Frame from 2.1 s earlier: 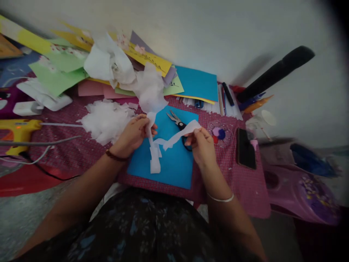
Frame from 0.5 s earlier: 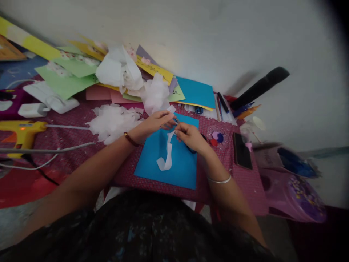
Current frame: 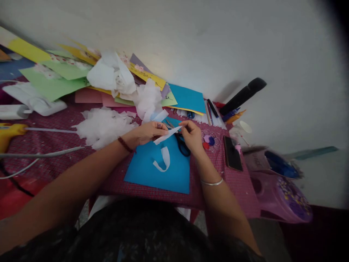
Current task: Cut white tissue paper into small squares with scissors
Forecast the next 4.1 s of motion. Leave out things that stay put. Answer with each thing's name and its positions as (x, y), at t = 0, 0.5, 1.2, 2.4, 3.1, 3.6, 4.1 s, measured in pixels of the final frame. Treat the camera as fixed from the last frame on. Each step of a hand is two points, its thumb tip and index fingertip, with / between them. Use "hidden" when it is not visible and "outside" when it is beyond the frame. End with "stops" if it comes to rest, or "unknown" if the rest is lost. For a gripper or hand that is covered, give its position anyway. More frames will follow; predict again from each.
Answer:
white tissue strip: (167, 135) (163, 135) (158, 121) stops
white tissue strip: (165, 159) (165, 159) (165, 159) (172, 152) (170, 155) (176, 134) (183, 132)
left hand: (170, 133)/(167, 134) (166, 134)/(164, 132) (153, 121)/(153, 116) (169, 136)/(168, 136) (173, 137)/(166, 139) (165, 123)/(160, 128) (144, 109)/(142, 104)
right hand: (181, 127)/(180, 125) (174, 124)/(171, 124) (165, 110)/(163, 105) (173, 137)/(174, 141) (170, 139)/(173, 140) (177, 133)/(179, 137) (186, 128)/(185, 132)

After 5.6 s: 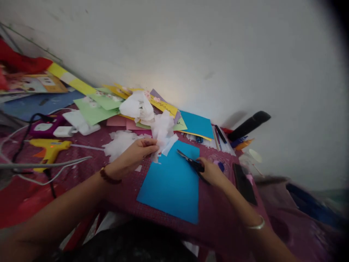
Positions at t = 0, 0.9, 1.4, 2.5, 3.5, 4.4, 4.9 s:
black-handled scissors: (192, 162) (146, 155) (153, 152) (155, 153) (154, 151) (150, 144) (149, 147)
white tissue strip: (156, 153) (124, 149) (123, 154) (130, 146) (126, 148) (126, 144) (124, 145)
left hand: (162, 149)/(161, 150) (128, 147)/(127, 151) (131, 149)/(127, 154) (136, 149)/(133, 142) (128, 147)/(126, 153) (122, 142)/(121, 147) (123, 143)/(121, 148)
right hand: (200, 170)/(196, 160) (150, 169)/(144, 157) (156, 166)/(152, 155) (158, 166)/(152, 159) (161, 166)/(153, 155) (156, 152)/(151, 154) (159, 156)/(151, 156)

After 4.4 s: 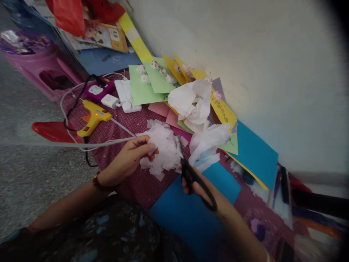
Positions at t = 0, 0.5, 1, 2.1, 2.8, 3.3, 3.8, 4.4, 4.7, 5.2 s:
black-handled scissors: (189, 172) (186, 178) (182, 183) (182, 183) (195, 177) (218, 194) (242, 191) (246, 192) (211, 197) (184, 193)
white tissue strip: hidden hidden hidden hidden hidden hidden (211, 162) (205, 162) (186, 163) (158, 167)
left hand: (156, 147)/(152, 153) (156, 150)/(152, 153) (159, 158)/(155, 162) (158, 155)/(154, 157) (155, 151)/(157, 145) (174, 165)/(176, 167) (209, 170)/(218, 160) (216, 163)/(225, 148) (192, 163)/(194, 134) (155, 168)/(161, 141)
right hand: (190, 186)/(180, 173) (193, 197)/(180, 176) (179, 202)/(174, 177) (181, 204)/(175, 177) (207, 200)/(185, 177) (234, 215)/(203, 192) (252, 204)/(229, 185) (254, 205)/(233, 186) (218, 226)/(204, 191) (182, 217)/(174, 184)

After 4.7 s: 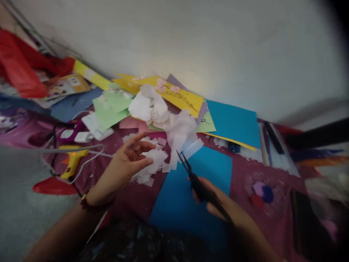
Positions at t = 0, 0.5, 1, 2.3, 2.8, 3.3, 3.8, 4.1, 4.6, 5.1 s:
black-handled scissors: (195, 182) (168, 188) (166, 188) (168, 187) (168, 181) (169, 178) (167, 182) (166, 180) (172, 183) (169, 185)
white tissue strip: (151, 162) (135, 175) (133, 174) (133, 167) (134, 164) (133, 163) (135, 163) (136, 163) (131, 162) (135, 164)
left hand: (155, 159)/(150, 134) (132, 178)/(133, 152) (133, 170)/(135, 151) (136, 167)/(139, 149) (137, 164)/(139, 149) (133, 162)/(132, 168) (136, 163)/(135, 170) (136, 165)/(135, 170) (130, 164)/(129, 170) (137, 167)/(133, 172)
right hand: (204, 206)/(190, 179) (168, 212)/(160, 185) (166, 207)/(159, 186) (167, 205)/(162, 185) (163, 194)/(164, 182) (170, 196)/(166, 174) (165, 201)/(161, 182) (161, 192)/(163, 181) (171, 203)/(166, 180) (166, 202)/(162, 183)

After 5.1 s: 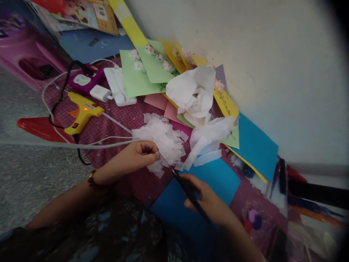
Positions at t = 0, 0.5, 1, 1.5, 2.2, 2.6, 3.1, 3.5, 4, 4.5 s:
black-handled scissors: (184, 186) (186, 182) (187, 185) (184, 185) (190, 184) (205, 190) (237, 191) (231, 192) (187, 208) (194, 205)
white tissue strip: hidden hidden hidden hidden hidden hidden hidden (201, 142) (150, 172) (151, 174)
left hand: (162, 157)/(155, 160) (156, 161)/(151, 161) (157, 154)/(151, 156) (161, 156)/(154, 157) (156, 150)/(160, 142) (163, 151)/(165, 141) (203, 147)/(202, 143) (208, 152)/(209, 129) (153, 168)/(153, 142) (160, 172)/(158, 156)
right hand: (180, 203)/(175, 180) (182, 199)/(178, 177) (184, 204)/(178, 177) (180, 203)/(174, 179) (209, 210)/(182, 183) (223, 210)/(193, 194) (245, 200)/(222, 186) (238, 207)/(217, 186) (195, 238)/(180, 198) (201, 233)/(186, 197)

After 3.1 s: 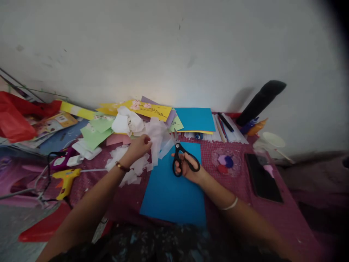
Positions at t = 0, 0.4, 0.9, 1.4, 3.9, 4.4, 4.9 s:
black-handled scissors: (179, 152) (175, 155) (151, 183) (157, 179) hidden (185, 180) (165, 185)
white tissue strip: hidden (145, 142) (115, 177) (117, 179) (117, 178) (129, 175) (129, 176)
left hand: (151, 144)/(151, 142) (151, 144)/(146, 132) (113, 173)/(110, 161) (119, 173)/(119, 167) (113, 177)/(117, 177) (129, 176)/(126, 186) (133, 170)/(128, 181)
right hand: (184, 153)/(173, 156) (179, 159)/(170, 158) (155, 193)/(149, 183) (159, 188)/(157, 181) unknown

